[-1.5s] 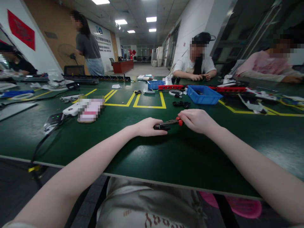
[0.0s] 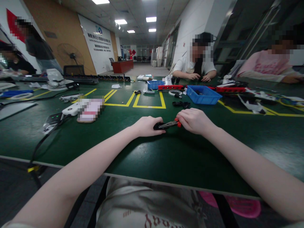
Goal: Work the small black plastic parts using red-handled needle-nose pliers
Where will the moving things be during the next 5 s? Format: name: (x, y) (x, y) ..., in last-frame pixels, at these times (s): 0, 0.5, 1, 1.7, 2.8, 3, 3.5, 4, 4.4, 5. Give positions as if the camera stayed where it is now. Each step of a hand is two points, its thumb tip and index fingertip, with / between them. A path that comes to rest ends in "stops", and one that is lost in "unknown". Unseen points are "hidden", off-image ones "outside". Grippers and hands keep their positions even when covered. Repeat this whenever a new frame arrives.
small black plastic part: (159, 127) (159, 127) (160, 128) (161, 128) (155, 121) stops
left hand: (165, 132)/(162, 126) (165, 133)/(162, 127) (165, 134)/(161, 129) (165, 135)/(162, 129) (159, 125)/(154, 120) (159, 124)/(153, 120) (159, 123)/(154, 116) (161, 123)/(154, 121) (159, 123)/(155, 117) (160, 124)/(155, 120)
right hand: (177, 117)/(178, 120) (177, 117)/(178, 120) (177, 117)/(178, 120) (174, 122)/(177, 122) (168, 125)/(174, 124) stops

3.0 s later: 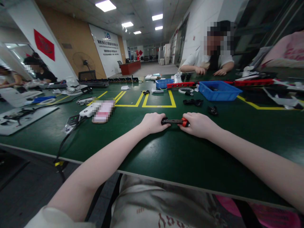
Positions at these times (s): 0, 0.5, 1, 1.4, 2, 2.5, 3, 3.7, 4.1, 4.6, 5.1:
left hand: (170, 124)/(163, 120) (170, 123)/(165, 116) (172, 123)/(164, 121) (169, 123)/(165, 117) (171, 124)/(166, 120) (170, 124)/(168, 118) (171, 124)/(168, 119) (169, 124)/(168, 116) (170, 127)/(166, 118) (165, 126)/(167, 111) (170, 131)/(173, 115)

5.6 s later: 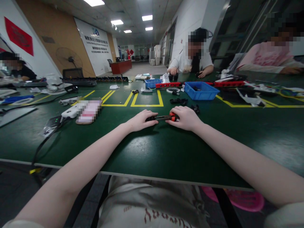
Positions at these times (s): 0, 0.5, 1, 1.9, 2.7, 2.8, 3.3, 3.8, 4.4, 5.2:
left hand: (157, 122)/(159, 114) (156, 122)/(160, 116) (157, 127)/(157, 123) (157, 125)/(157, 121) (155, 122)/(159, 113) stops

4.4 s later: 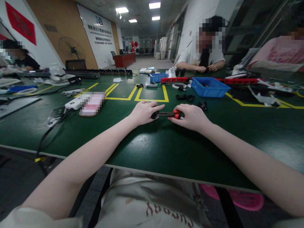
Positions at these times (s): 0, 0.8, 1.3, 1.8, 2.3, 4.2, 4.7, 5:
red-handled needle-nose pliers: (175, 115) (174, 115) (175, 115) (176, 117) (175, 121) hidden hidden hidden
small black plastic part: (155, 115) (155, 116) (157, 116) (158, 120) (159, 124) hidden hidden (158, 113)
left hand: (158, 115)/(164, 105) (159, 116)/(164, 107) (164, 122)/(159, 112) (163, 126)/(164, 117) (164, 129)/(165, 120) unknown
right hand: (170, 118)/(175, 115) (170, 118)/(177, 117) (171, 119)/(177, 116) (173, 121)/(178, 119) (173, 123)/(174, 119) unknown

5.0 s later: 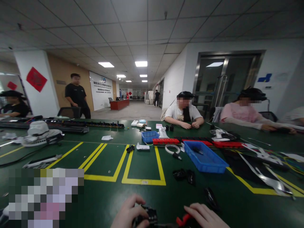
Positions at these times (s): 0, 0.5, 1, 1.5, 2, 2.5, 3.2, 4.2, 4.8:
red-handled needle-nose pliers: hidden (179, 208) (180, 209) (178, 214) outside outside outside stops
small black plastic part: (147, 217) (144, 212) (146, 215) (144, 218) (143, 218) (144, 222) stops
left hand: (144, 224)/(148, 220) (143, 214)/(147, 217) (144, 219)/(149, 220) (142, 219)/(147, 217) (142, 225)/(143, 222) outside outside outside outside

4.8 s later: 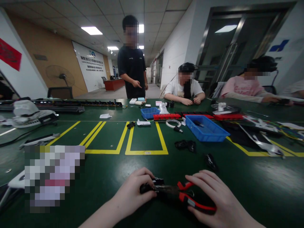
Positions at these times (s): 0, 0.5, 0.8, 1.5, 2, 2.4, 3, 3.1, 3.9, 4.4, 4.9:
left hand: (153, 194)/(153, 191) (153, 195)/(154, 190) (154, 194)/(155, 190) (155, 197)/(156, 191) (155, 192)/(156, 186) (155, 193)/(155, 185) (155, 191)/(154, 186) (154, 192)/(154, 186) (153, 190)/(154, 186) (153, 189)/(153, 184) (155, 195)/(154, 187)

